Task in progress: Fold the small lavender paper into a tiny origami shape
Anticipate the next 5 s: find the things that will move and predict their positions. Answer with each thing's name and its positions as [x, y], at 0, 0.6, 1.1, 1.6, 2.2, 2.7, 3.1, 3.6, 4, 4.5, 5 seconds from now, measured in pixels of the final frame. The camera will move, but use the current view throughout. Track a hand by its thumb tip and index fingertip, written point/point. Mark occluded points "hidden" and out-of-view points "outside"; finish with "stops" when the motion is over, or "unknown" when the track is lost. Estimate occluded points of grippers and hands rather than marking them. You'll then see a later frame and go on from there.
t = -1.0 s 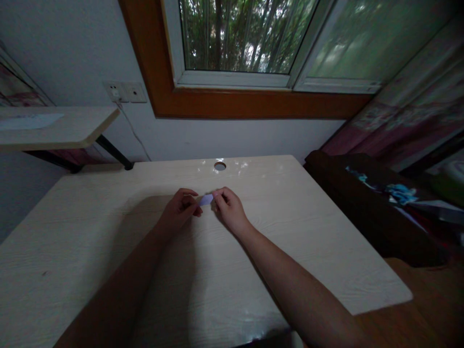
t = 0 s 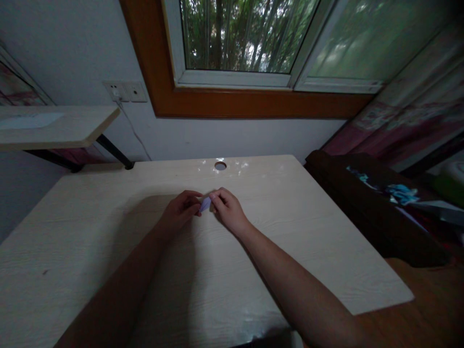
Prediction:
right hand: [212, 196]/[210, 203] [207, 200]/[206, 207] [206, 203]/[205, 206] [205, 203]/[205, 202] [206, 203]/[203, 202] [206, 203]/[205, 203] [204, 207]/[204, 207] [204, 207]/[203, 208] [203, 208]/[203, 208] [205, 207]/[203, 210] [206, 203]/[203, 207]

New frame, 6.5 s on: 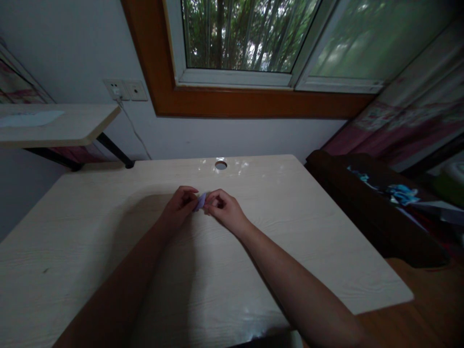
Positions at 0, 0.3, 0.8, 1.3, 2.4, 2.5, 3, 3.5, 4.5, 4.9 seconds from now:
left hand: [199, 202]/[197, 194] [200, 203]/[197, 194] [205, 209]/[201, 203] [202, 207]/[201, 204] [202, 202]/[199, 202] [201, 203]/[198, 201] [203, 205]/[201, 203] [202, 203]/[197, 199] stops

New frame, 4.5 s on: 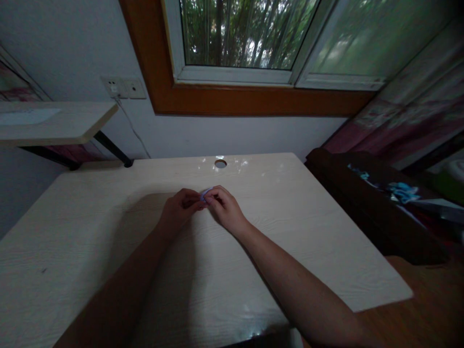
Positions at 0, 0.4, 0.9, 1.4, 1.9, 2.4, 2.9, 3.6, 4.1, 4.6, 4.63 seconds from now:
right hand: [208, 198]/[205, 200] [206, 199]/[206, 194] [207, 200]/[213, 186] [208, 199]/[213, 186] [207, 199]/[212, 186] [207, 199]/[213, 185] [208, 198]/[213, 185] [210, 197]/[207, 197] [208, 200]/[206, 202] stops

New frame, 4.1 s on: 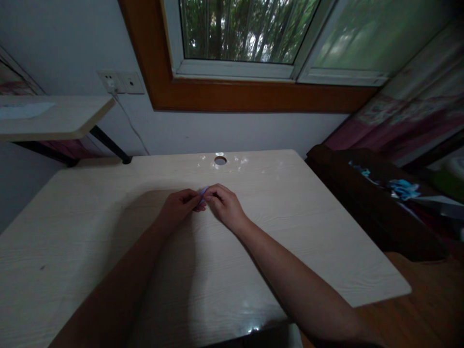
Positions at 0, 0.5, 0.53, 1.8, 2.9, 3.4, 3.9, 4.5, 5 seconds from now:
right hand: [208, 197]/[205, 199] [206, 197]/[204, 198] [206, 197]/[204, 198] [206, 196]/[211, 187] [208, 195]/[214, 187] [208, 195]/[214, 189] [209, 193]/[216, 188] [212, 192]/[218, 187] [212, 189]/[220, 186]

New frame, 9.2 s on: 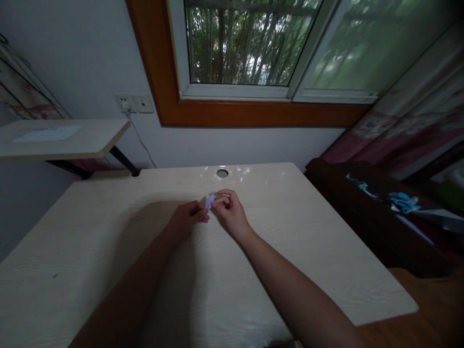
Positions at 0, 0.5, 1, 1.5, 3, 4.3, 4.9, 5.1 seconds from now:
small lavender paper: [210, 201] [209, 201] [208, 202] [207, 203] [203, 207] stops
left hand: [208, 211]/[205, 216] [208, 211]/[206, 216] [208, 212]/[206, 218] [208, 213]/[204, 218] [204, 208]/[203, 207] [204, 208]/[202, 214] stops
right hand: [213, 204]/[219, 194] [213, 204]/[219, 194] [213, 204]/[219, 193] [212, 205]/[218, 195] [208, 209]/[210, 203] [211, 206]/[217, 196] [211, 206]/[216, 195] [213, 203]/[214, 198]

